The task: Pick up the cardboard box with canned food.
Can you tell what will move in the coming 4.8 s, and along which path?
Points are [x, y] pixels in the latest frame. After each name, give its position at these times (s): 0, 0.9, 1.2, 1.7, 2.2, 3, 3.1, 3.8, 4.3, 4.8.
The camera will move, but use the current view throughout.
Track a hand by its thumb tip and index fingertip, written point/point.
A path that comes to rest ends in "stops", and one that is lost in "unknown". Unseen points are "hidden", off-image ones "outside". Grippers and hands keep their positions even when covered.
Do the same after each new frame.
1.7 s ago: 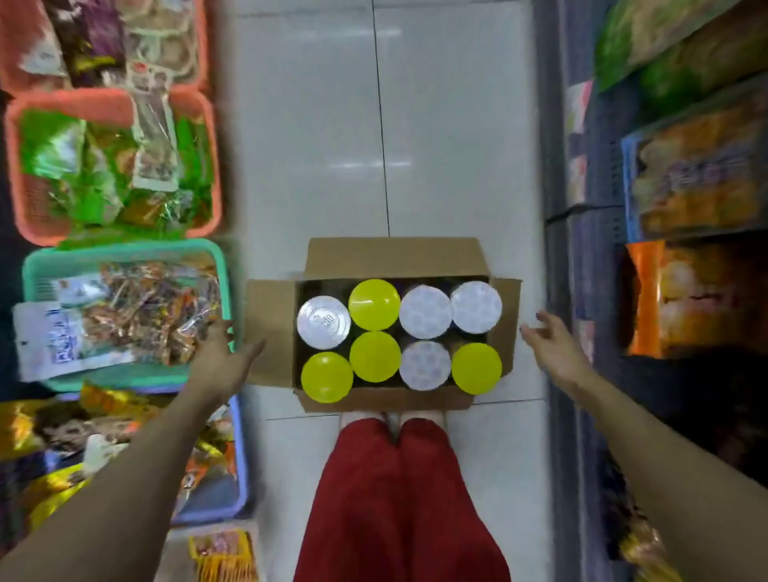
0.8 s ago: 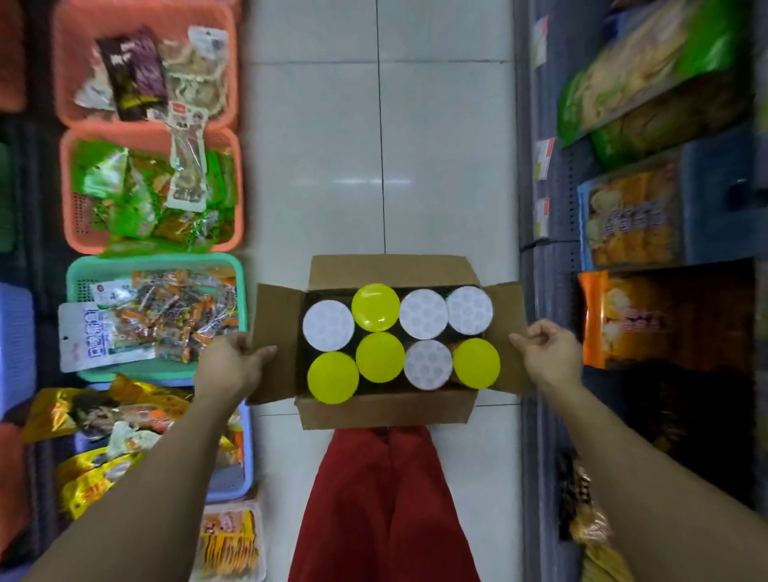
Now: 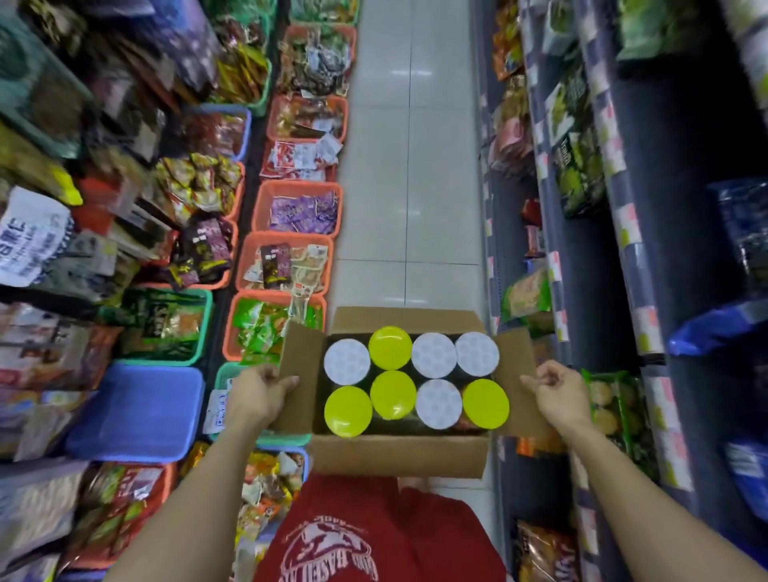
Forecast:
open cardboard box: [406, 390] [407, 101] [414, 28] outside outside outside outside outside outside outside
green chip can with yellow lid: [348, 410] [354, 105] [365, 32] outside outside outside outside outside outside outside
orange-red chip can with yellow top band and lid: [484, 406] [475, 90] [479, 5] outside outside outside outside outside outside outside
red chip can with yellow lid: [392, 395] [395, 80] [403, 3] outside outside outside outside outside outside outside
red chip can with white lid: [438, 403] [435, 95] [441, 15] outside outside outside outside outside outside outside
red chip can with white lid: [433, 355] [433, 64] outside outside outside outside outside outside outside outside
green chip can with white lid: [476, 354] [472, 61] outside outside outside outside outside outside outside outside
left hand: [297, 377]/[283, 385] [311, 77]/[298, 84] [321, 14]/[305, 5] outside outside outside outside outside outside outside
right hand: [519, 379]/[537, 387] [511, 93]/[527, 89] [510, 17]/[527, 18] outside outside outside outside outside outside outside

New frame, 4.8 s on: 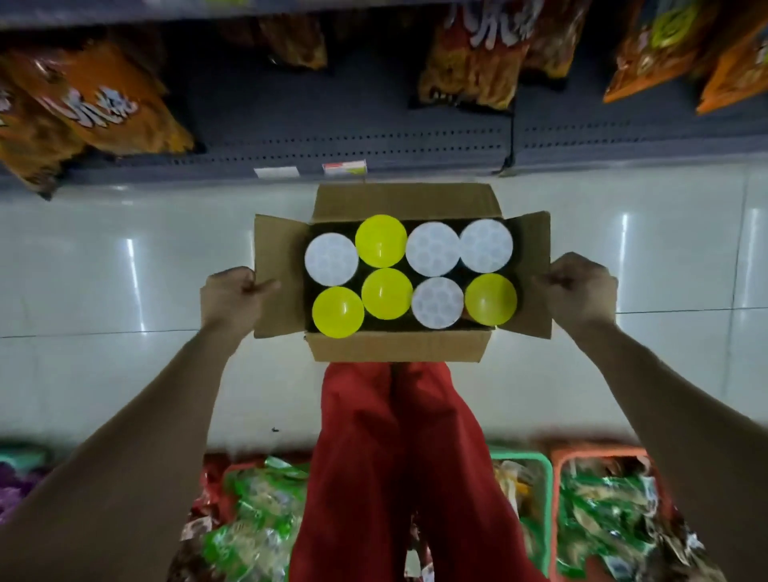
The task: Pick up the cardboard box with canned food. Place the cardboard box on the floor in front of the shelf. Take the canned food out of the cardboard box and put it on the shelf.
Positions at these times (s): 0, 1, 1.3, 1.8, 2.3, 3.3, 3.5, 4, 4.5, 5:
green chip can with yellow lid: [338, 312] [338, 320] [338, 320] [341, 318] [303, 354] hidden hidden hidden hidden hidden
orange-red chip can with yellow top band and lid: [490, 300] [470, 313] [470, 313] [468, 313] [540, 340] hidden hidden hidden hidden hidden
red chip can with white lid: [437, 302] [424, 312] [424, 312] [424, 312] [424, 312] hidden hidden hidden hidden hidden
red chip can with white lid: [432, 248] [424, 265] [424, 265] [424, 265] [424, 265] hidden hidden hidden hidden hidden
green chip can with white lid: [486, 246] [470, 262] [470, 262] [470, 262] [470, 262] hidden hidden hidden hidden hidden
left hand: [279, 282]/[253, 299] [283, 312]/[251, 286] [344, 343]/[315, 296] [361, 336]/[328, 297] [348, 383]/[285, 313] unknown
right hand: [541, 277]/[547, 282] [511, 311]/[533, 282] [459, 345]/[480, 292] [455, 336]/[476, 287] [536, 381]/[570, 289] unknown

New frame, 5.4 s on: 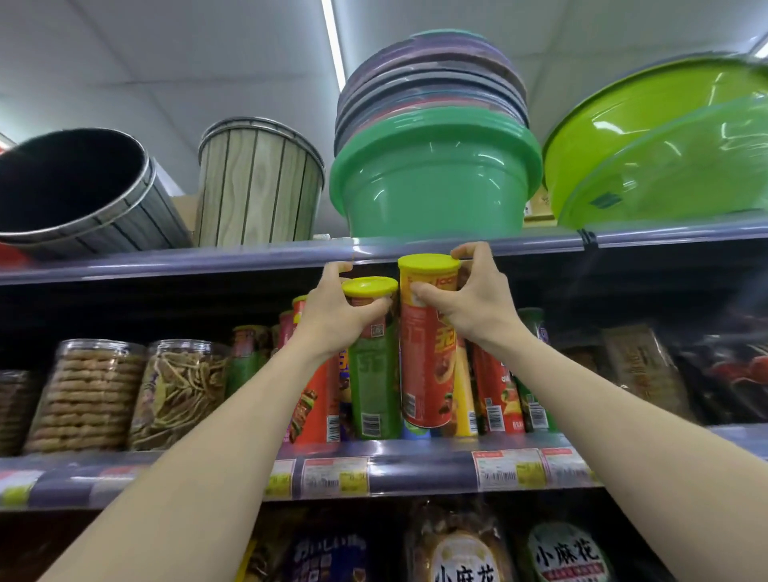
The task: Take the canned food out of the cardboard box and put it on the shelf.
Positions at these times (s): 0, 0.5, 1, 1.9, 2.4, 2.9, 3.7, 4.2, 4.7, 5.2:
green chip can with yellow lid: [373, 360] [382, 368] [387, 372] [389, 372] [386, 364] stops
orange-red chip can with yellow top band and lid: [428, 342] [427, 368] [430, 370] [434, 371] [455, 400] stops
left hand: [389, 299]/[354, 263] [403, 334]/[353, 281] [409, 369]/[382, 317] [413, 413]/[374, 331] [416, 410]/[416, 390] outside unknown
right hand: [410, 284]/[450, 254] [412, 306]/[444, 287] [412, 384]/[443, 334] [428, 412]/[458, 370] [491, 425]/[487, 417] outside unknown

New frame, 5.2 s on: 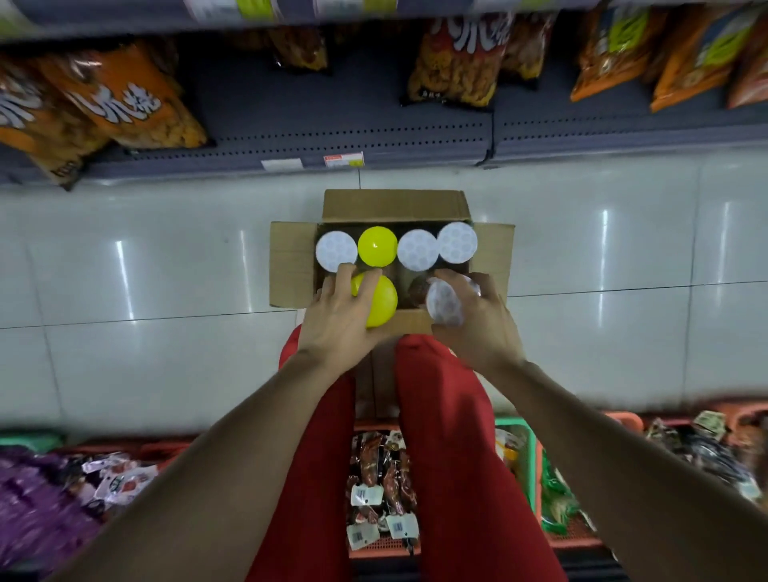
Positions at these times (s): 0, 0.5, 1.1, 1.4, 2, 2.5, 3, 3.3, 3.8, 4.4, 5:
red chip can with white lid: [444, 299] [750, 285] hidden hidden hidden hidden hidden hidden hidden hidden hidden
right hand: [439, 324]/[436, 264] [681, 429]/outside unknown

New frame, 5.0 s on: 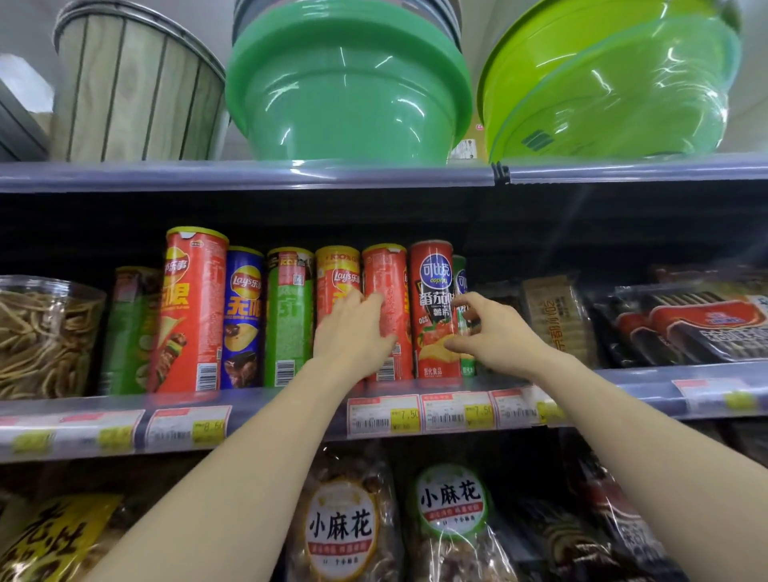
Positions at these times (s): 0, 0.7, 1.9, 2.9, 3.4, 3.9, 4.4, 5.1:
left hand: [399, 331]/[379, 295] outside unknown
right hand: [442, 342]/[449, 298] outside unknown

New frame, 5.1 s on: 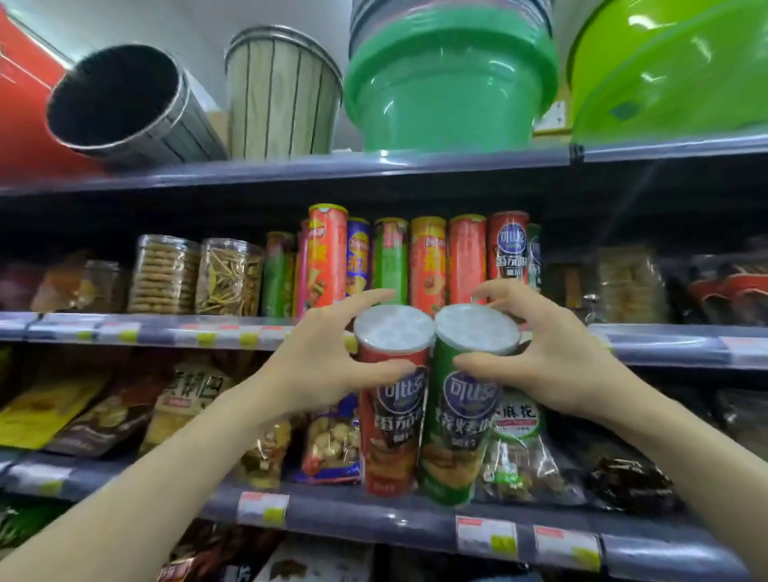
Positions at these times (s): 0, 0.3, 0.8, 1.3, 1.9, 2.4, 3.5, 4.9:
red chip can with white lid: [391, 401] [394, 300] [366, 229] [366, 255] [365, 260] [363, 262] [369, 257] hidden
green chip can with white lid: [463, 404] [465, 303] [425, 231] [414, 255] [405, 260] [403, 266] [407, 265] hidden
left hand: [413, 369]/[398, 289] [413, 269]/[395, 189] [384, 207]/[363, 133] [383, 224]/[367, 185] [382, 256]/[342, 211] [379, 283]/[347, 239] [382, 291]/[355, 244] outside
right hand: [454, 366]/[467, 297] [457, 254]/[469, 197] [407, 191]/[435, 138] [400, 215]/[426, 181] [387, 251]/[438, 183] [387, 286]/[416, 226] [399, 297]/[428, 241] outside

